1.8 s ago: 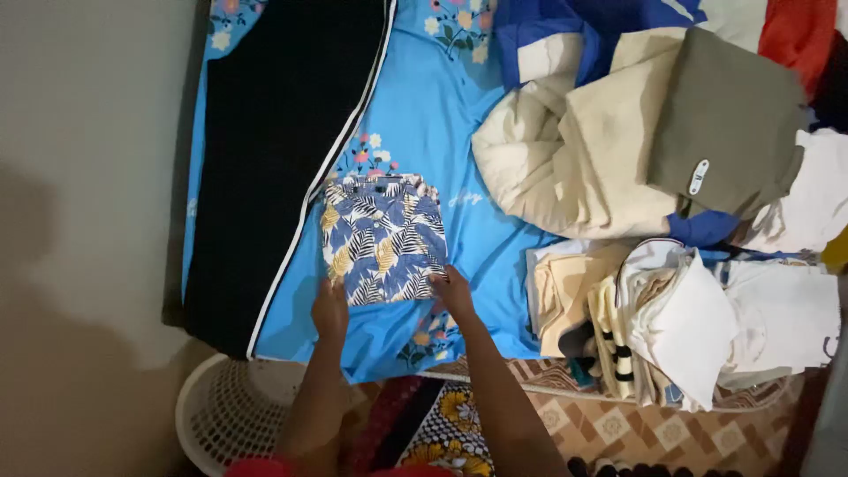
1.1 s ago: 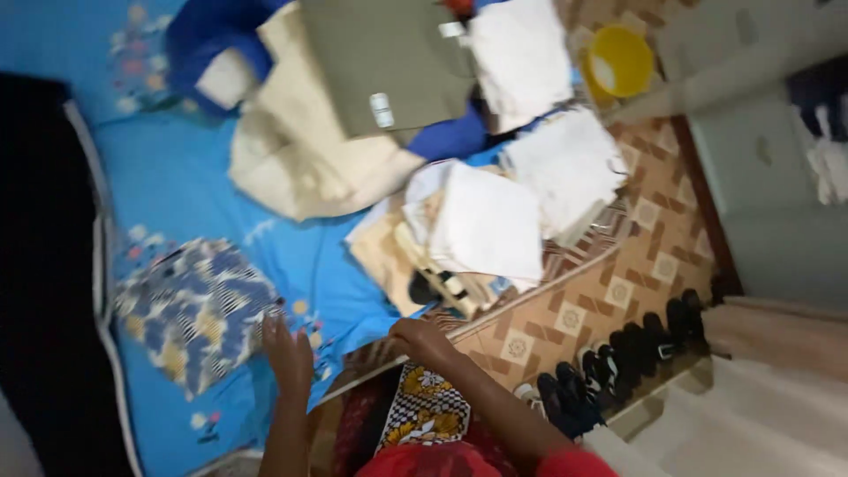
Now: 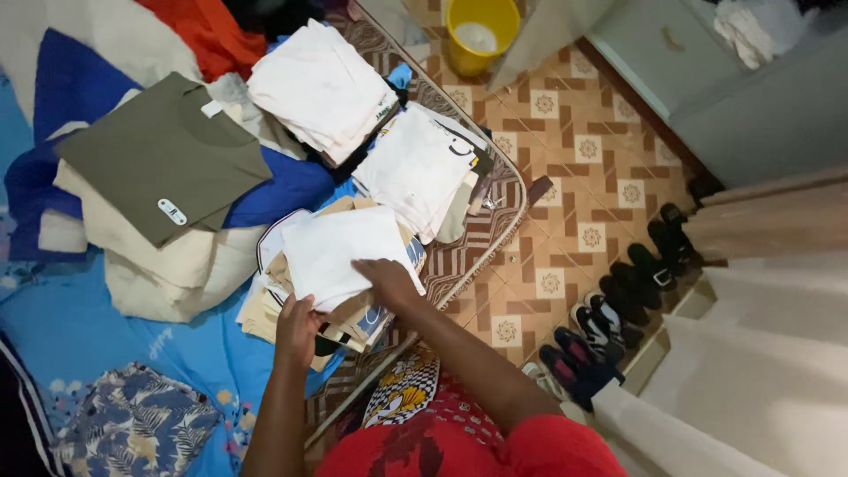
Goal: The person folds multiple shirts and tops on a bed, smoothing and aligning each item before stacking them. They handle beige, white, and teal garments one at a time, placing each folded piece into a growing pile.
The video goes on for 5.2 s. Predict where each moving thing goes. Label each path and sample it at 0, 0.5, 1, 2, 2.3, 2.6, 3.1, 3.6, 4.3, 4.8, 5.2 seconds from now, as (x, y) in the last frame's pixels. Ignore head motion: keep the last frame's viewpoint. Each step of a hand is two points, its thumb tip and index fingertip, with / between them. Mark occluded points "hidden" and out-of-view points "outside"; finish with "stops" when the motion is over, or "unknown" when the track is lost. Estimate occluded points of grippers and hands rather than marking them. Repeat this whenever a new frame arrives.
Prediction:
white T-shirt with black tags: (347, 254) (333, 276) (333, 276) (335, 272) (334, 273) (335, 277) (330, 282) (296, 362) (383, 139) (406, 164) (406, 164)
white T-shirt with smiley print: (417, 170) (417, 170) (391, 154) (388, 172) (417, 160) (417, 160) (417, 160) (417, 160) hidden hidden hidden
tan Essentials T-shirt: (364, 315) (364, 315) (364, 315) (364, 315) (364, 315) (364, 315) (364, 315) (364, 315) (364, 315) (354, 268) (352, 270)
left hand: (313, 293)/(308, 287) (257, 336)/(256, 345) (286, 328)/(280, 330) (286, 306)/(289, 298) (292, 320)/(275, 316) (302, 317)/(279, 315) (291, 325)/(275, 319) (303, 326)/(309, 321) (272, 239)/(273, 241) (332, 295)/(324, 298) (315, 288)/(309, 294)
right hand: (364, 277)/(352, 263) (394, 219)/(389, 214) (401, 171)/(417, 156) (427, 153)/(451, 142) (439, 175)/(451, 153) (418, 218)/(417, 194) (361, 249)/(362, 222) (310, 415)/(297, 423) (418, 230)/(408, 227) (382, 237)/(389, 224) (374, 237)/(369, 217)

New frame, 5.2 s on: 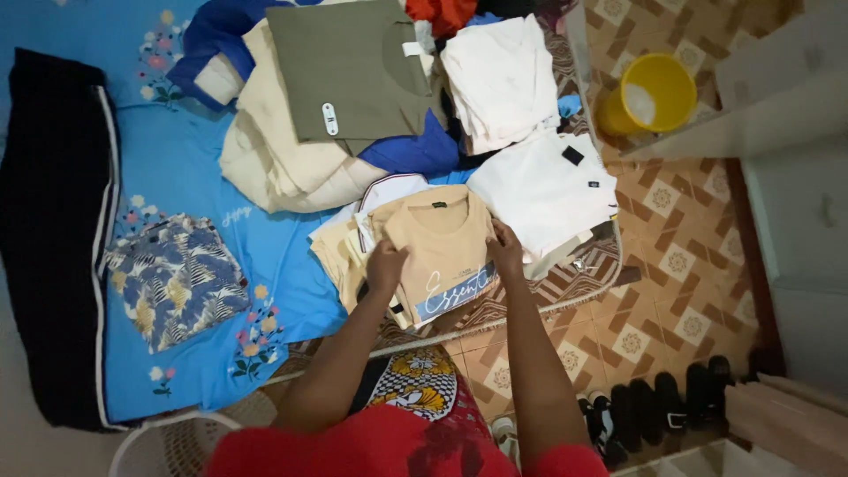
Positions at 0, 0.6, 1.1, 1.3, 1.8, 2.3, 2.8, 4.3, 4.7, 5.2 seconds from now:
tan Essentials T-shirt: (441, 252) (439, 250) (441, 252) (437, 259) (434, 257) (341, 317) (166, 276) stops
white polo with striped collar: (390, 191) (390, 191) (390, 191) (390, 191) (390, 191) (390, 191) (390, 191) (443, 232) (468, 230) (565, 181)
left hand: (409, 250)/(397, 250) (403, 260)/(383, 259) (400, 268)/(392, 271) (389, 272)/(386, 281) (395, 252)/(381, 253) (293, 310)/(300, 311) (127, 300)/(137, 303) (250, 327)/(259, 312) (352, 305)/(353, 298) (374, 282)/(370, 276)
right hand: (487, 238)/(492, 218) (483, 239)/(494, 235) (487, 255)/(502, 265) (480, 267)/(494, 269) (469, 247)/(476, 254) (373, 303)/(389, 294) (195, 267)/(201, 255) (415, 231)/(421, 211) (485, 231)/(505, 209) (572, 222)/(582, 218)

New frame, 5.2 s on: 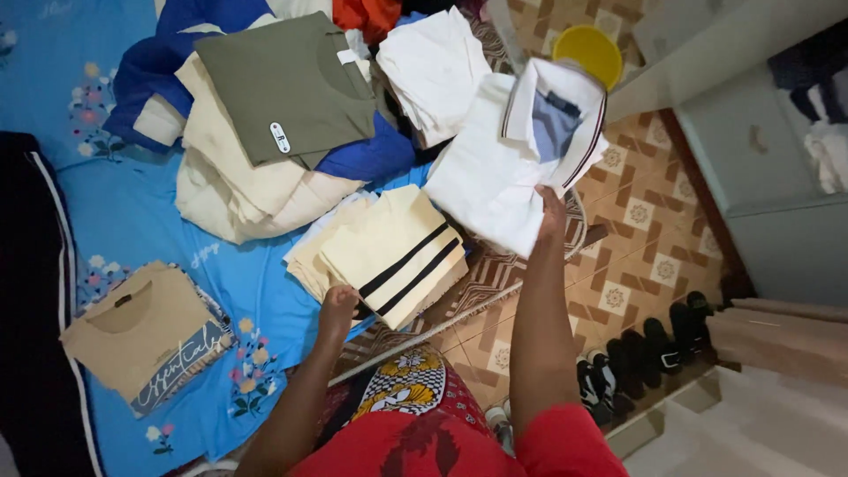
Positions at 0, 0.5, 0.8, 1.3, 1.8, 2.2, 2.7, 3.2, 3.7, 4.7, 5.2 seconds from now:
white polo with striped collar: (517, 156) (525, 118) stops
cream top with black stripes: (394, 254) (395, 252) (400, 251) (468, 159) (517, 173) stops
khaki T-shirt: hidden hidden hidden (404, 261) (404, 261) (402, 250) (317, 307) (215, 316) (224, 405) (202, 297) (230, 286)
left hand: (357, 291)/(352, 287) (387, 299)/(372, 306) (404, 288)/(388, 297) (352, 293)/(354, 292) (391, 312)/(385, 310) (392, 294)/(388, 297) (309, 291)/(328, 290) (116, 395)/(111, 396) (99, 466)/(91, 476) (95, 418)/(78, 412) (157, 328)/(149, 323)
right hand: (531, 193)/(540, 187) (443, 272)/(444, 279) (443, 261)/(429, 263) (485, 200)/(479, 190) (490, 269)/(480, 257) (413, 292)/(405, 271) (332, 383)/(323, 308) (370, 285)/(374, 264) (360, 344)/(376, 336) (348, 345)/(352, 342) (332, 327)/(334, 317)

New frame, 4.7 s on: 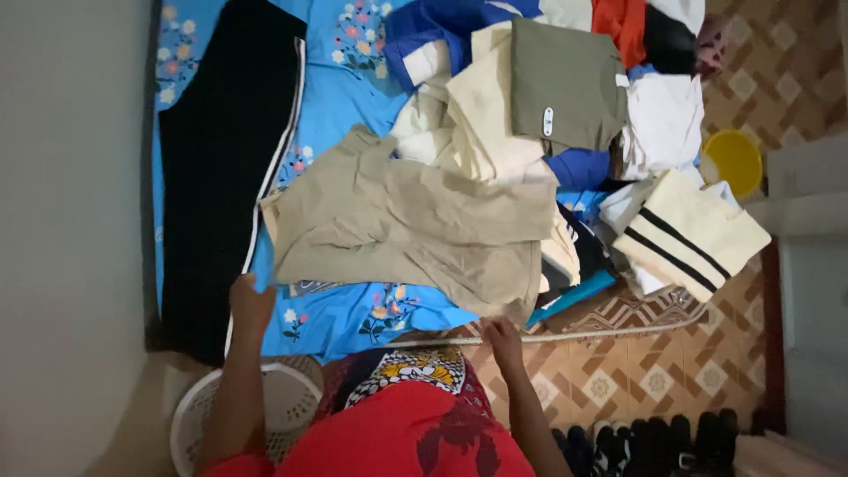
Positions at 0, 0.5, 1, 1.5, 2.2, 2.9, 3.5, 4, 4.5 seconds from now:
blue leaf-print folded garment: hidden hidden hidden hidden (314, 184) (318, 7) (331, 121) stops
tan Essentials T-shirt: (270, 215) (270, 215) (270, 215) (270, 215) (322, 233) (321, 57) (323, 66) stops
khaki T-shirt: (411, 225) (407, 226) (407, 235) (470, 321) (410, 206) (410, 206) (426, 220) (408, 263) (271, 200)
left hand: (283, 286)/(266, 275) (334, 234)/(325, 227) (261, 277)/(264, 266) (312, 345)/(321, 335) (291, 237)/(283, 237) (289, 80)/(259, 56) (358, 277)/(349, 270) (293, 288)/(282, 292) outside
right hand: (486, 319)/(486, 318) (455, 298)/(460, 290) (542, 303)/(539, 291) (670, 286)/(684, 294) (343, 218)/(355, 213) (350, 82)/(373, 66) (447, 242)/(450, 251) (474, 279)/(468, 265) (555, 157)/(573, 155)

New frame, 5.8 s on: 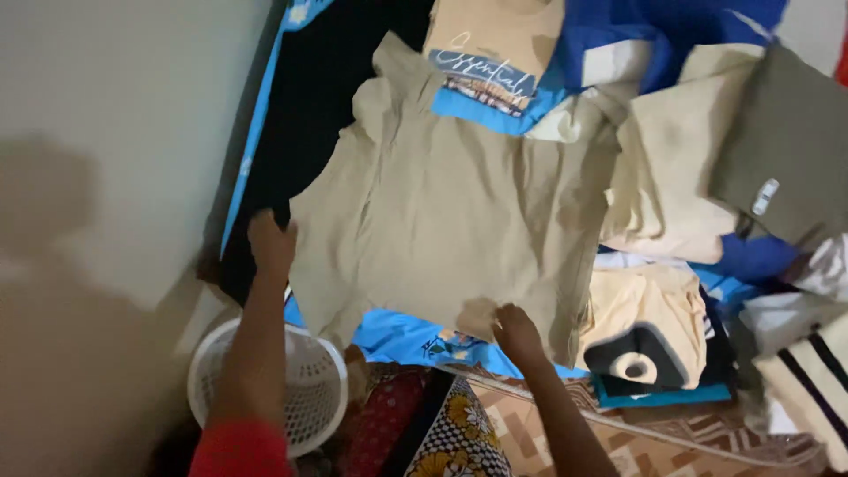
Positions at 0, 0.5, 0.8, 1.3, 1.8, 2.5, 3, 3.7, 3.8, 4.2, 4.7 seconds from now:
khaki T-shirt: (450, 219) (432, 206) (420, 204) (420, 204) (422, 213) (433, 186) (430, 189) (403, 208) (406, 212) (408, 214) (416, 209)
left hand: (298, 228)/(279, 223) (267, 211)/(247, 205) (370, 244)/(366, 217) (353, 332)/(342, 293) (304, 323)/(311, 317) (271, 189)/(281, 189) (251, 195)/(253, 210) (244, 226)/(242, 240) (242, 227)/(238, 240) (248, 225)/(238, 236) (303, 216)/(257, 211)
right hand: (497, 326)/(497, 319) (463, 280)/(477, 261) (419, 272)/(435, 242) (443, 302)/(462, 274) (543, 348)/(542, 328) (586, 276)/(590, 267) (577, 282)/(579, 278) (541, 302)/(547, 301) (550, 312)/(565, 304) (534, 318)/(544, 324) (419, 277)/(445, 249)

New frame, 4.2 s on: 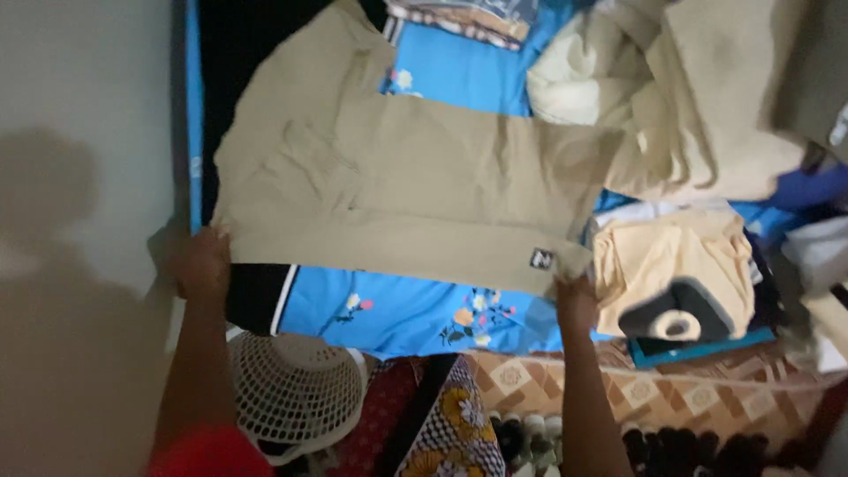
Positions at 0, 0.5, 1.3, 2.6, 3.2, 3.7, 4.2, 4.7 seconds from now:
left hand: (223, 230)/(215, 243) (284, 211)/(230, 213) (266, 216)/(202, 211) (250, 208)/(211, 204) (239, 208)/(204, 202) (240, 207)/(205, 201) (238, 207)/(204, 200) (248, 208)/(206, 200)
right hand: (556, 279)/(567, 283) (427, 257)/(453, 222) (298, 145)/(297, 143) (355, 199)/(352, 198) (335, 214)/(324, 197) (349, 214)/(350, 195) (335, 248)/(343, 211) (373, 247)/(386, 209)

